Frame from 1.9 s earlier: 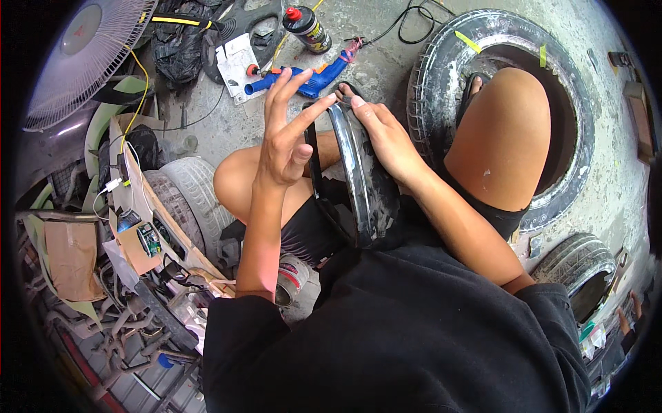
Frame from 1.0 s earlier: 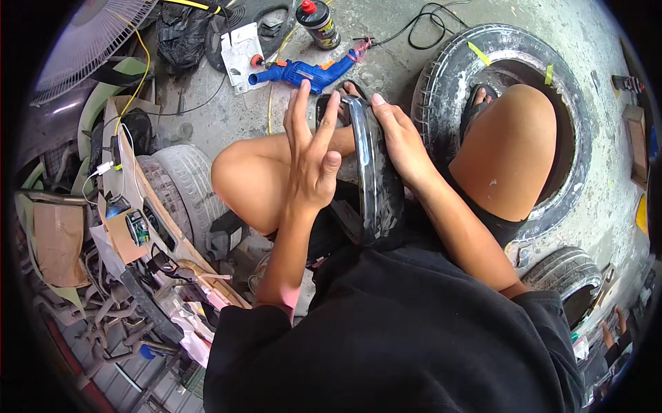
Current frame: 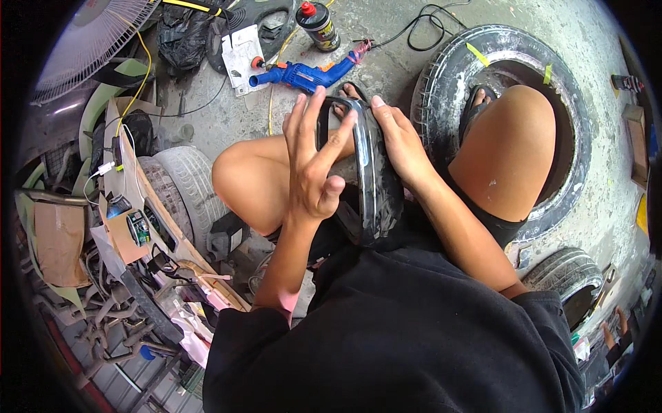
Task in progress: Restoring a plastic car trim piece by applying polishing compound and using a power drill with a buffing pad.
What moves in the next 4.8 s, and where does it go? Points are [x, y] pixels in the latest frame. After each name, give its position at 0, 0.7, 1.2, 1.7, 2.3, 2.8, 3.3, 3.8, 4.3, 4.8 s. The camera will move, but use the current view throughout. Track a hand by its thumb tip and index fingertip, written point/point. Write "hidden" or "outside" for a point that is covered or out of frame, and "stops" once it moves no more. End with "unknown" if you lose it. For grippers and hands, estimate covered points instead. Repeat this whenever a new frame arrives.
black plastic car trim piece: [370, 170] [371, 172] [371, 173] [374, 175] [371, 176] [371, 175] [379, 170] [303, 180] [268, 148] [261, 141]
blue power drill with buffing pad: [306, 76] [306, 76] [306, 76] [306, 76] [306, 76] [306, 76] [306, 76] [306, 76] [270, 72] [260, 69]
left hand: [349, 181]/[351, 107] [353, 183]/[355, 111] [359, 192]/[359, 128] [335, 172]/[360, 140] [326, 131]/[354, 117] [322, 109]/[350, 88] [353, 115]/[333, 71] [260, 147]/[254, 110] [239, 144]/[230, 127] [231, 138]/[223, 123]
right hand: [377, 102]/[364, 105] [379, 100]/[363, 106] [378, 102]/[364, 106] [379, 102]/[366, 106] [378, 102]/[367, 105] [381, 101]/[371, 104] [400, 104]/[376, 123] [332, 67]/[332, 61] [303, 98]/[300, 63] [305, 89]/[294, 54]

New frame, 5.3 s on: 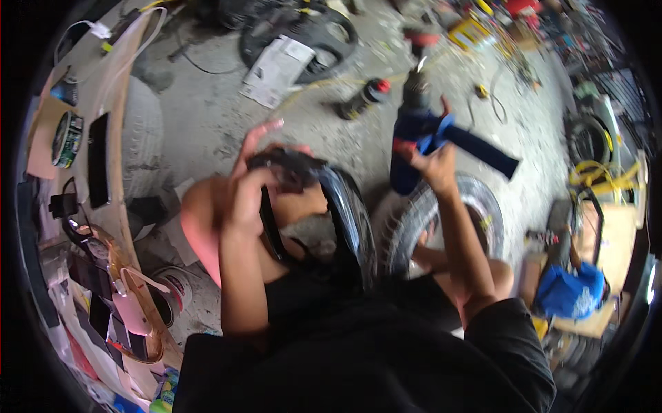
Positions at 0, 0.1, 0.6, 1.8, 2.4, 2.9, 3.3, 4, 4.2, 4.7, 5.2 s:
black plastic car trim piece: [331, 219] [339, 220] [367, 242] [371, 247] [375, 251] [385, 254] [394, 257] [422, 287] [425, 277] stops
blue power drill with buffing pad: [417, 134] [465, 146] [503, 268] [453, 248] [456, 250] [482, 239] [558, 242] [577, 219] [578, 217] [587, 212] [576, 231]
left hand: [280, 165]/[283, 121] [294, 165]/[305, 120] [383, 171]/[405, 147] [418, 177]/[422, 172] [421, 178]/[427, 179] [439, 200]/[441, 191] [425, 210]/[449, 189] [444, 267]/[471, 211] [506, 227]/[519, 176] [508, 214]/[518, 198] [533, 232]/[547, 211]
right hand: [405, 150]/[444, 101] [459, 154]/[494, 116] [544, 248]/[506, 228] [461, 285]/[432, 255] [443, 277]/[433, 264] [472, 277]/[458, 251] [528, 287]/[525, 240] [555, 236]/[561, 191] [555, 235]/[560, 192] [572, 250]/[570, 197] [552, 253]/[556, 205]

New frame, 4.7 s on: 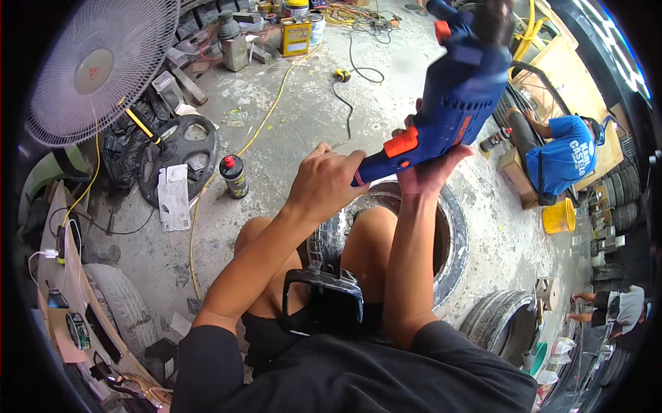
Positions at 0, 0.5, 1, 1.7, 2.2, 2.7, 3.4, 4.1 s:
blue power drill with buffing pad: [460, 98] [469, 128] [458, 137] [446, 134] [440, 128] [439, 129] [436, 124] [432, 125]
left hand: [369, 185]/[365, 163] [397, 184]/[397, 150] [394, 186]/[387, 138] [388, 182]/[374, 139] [383, 177]/[374, 138] [386, 175]/[373, 146] [379, 173]/[362, 139] [380, 173]/[365, 141]
right hand: [472, 154]/[431, 104] [468, 169]/[427, 125] [458, 174]/[418, 117] [453, 176]/[409, 118] [451, 172]/[404, 117] [451, 172]/[403, 118] [450, 166]/[400, 117] [449, 163]/[401, 117]

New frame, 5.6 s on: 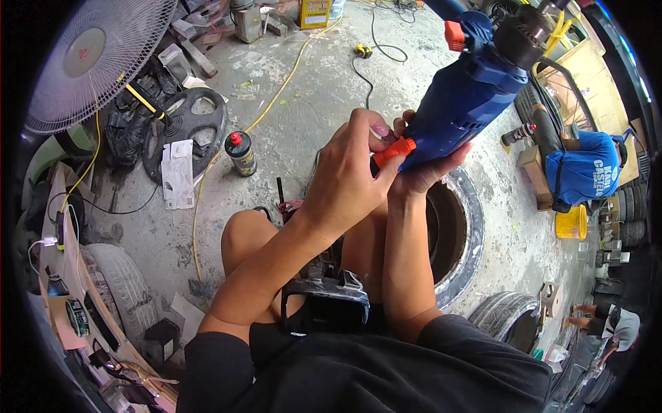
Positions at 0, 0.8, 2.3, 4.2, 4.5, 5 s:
blue power drill with buffing pad: [460, 103] [445, 100] [444, 100] [451, 98] [455, 98] [451, 103]
left hand: [400, 155]/[381, 126] [369, 169]/[390, 123] [358, 126]/[357, 132] [371, 171]/[366, 131] [376, 161]/[367, 123] [385, 141]/[367, 98]
right hand: [476, 152]/[423, 105] [460, 140]/[425, 108] [464, 139]/[418, 104] [471, 154]/[416, 95] [466, 146]/[415, 93] [467, 148]/[418, 99]

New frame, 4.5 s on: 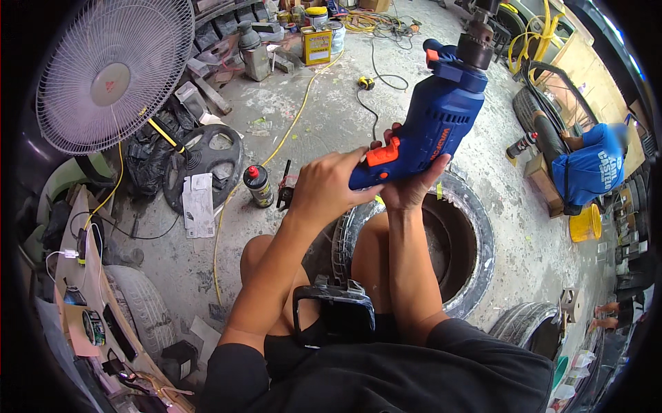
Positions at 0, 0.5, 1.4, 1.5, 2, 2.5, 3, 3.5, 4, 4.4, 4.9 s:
blue power drill with buffing pad: [440, 119] [436, 123] [427, 119] [423, 120] [413, 131] [418, 125] [415, 125] [417, 120] [418, 123] [414, 129] [426, 126]
left hand: [377, 183]/[366, 150] [382, 164]/[363, 128] [387, 204]/[360, 154] [388, 201]/[358, 162] [382, 206]/[353, 180] [387, 199]/[361, 172] [384, 190]/[361, 175] [387, 187]/[358, 179] [388, 189]/[359, 179] [348, 206]/[322, 179] [318, 321]/[292, 250]
right hand: [454, 160]/[406, 119] [455, 161]/[409, 124] [444, 162]/[389, 131] [444, 166]/[387, 132] [433, 187]/[376, 133] [435, 166]/[389, 127] [435, 166]/[387, 127] [437, 164]/[392, 125] [436, 164]/[392, 126] [441, 157]/[393, 126] [455, 154]/[400, 119]

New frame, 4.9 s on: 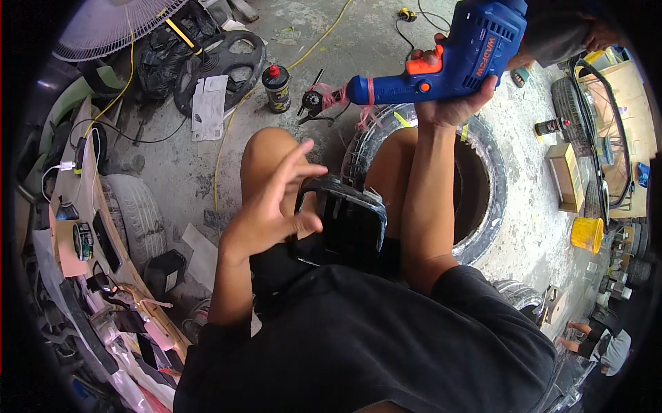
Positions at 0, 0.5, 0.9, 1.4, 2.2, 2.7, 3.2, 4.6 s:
black plastic car trim piece: [341, 217] [341, 217] [354, 217] [370, 186] [334, 122] [371, 139] [409, 113] [356, 132]
blue power drill with buffing pad: [476, 50] [458, 53] [446, 55] [469, 44] hidden hidden hidden hidden
left hand: [321, 225]/[305, 141] [323, 125]/[329, 109] [349, 175]/[329, 137] [316, 109]/[305, 76] outside outside outside [375, 13]/[407, 35]
right hand: [501, 85]/[449, 35] [491, 77]/[440, 31] [482, 71]/[431, 27] [479, 77]/[441, 47] [482, 32]/[473, 16] [459, 96]/[404, 73] [465, 114]/[484, 80] [339, 116]/[411, 54]

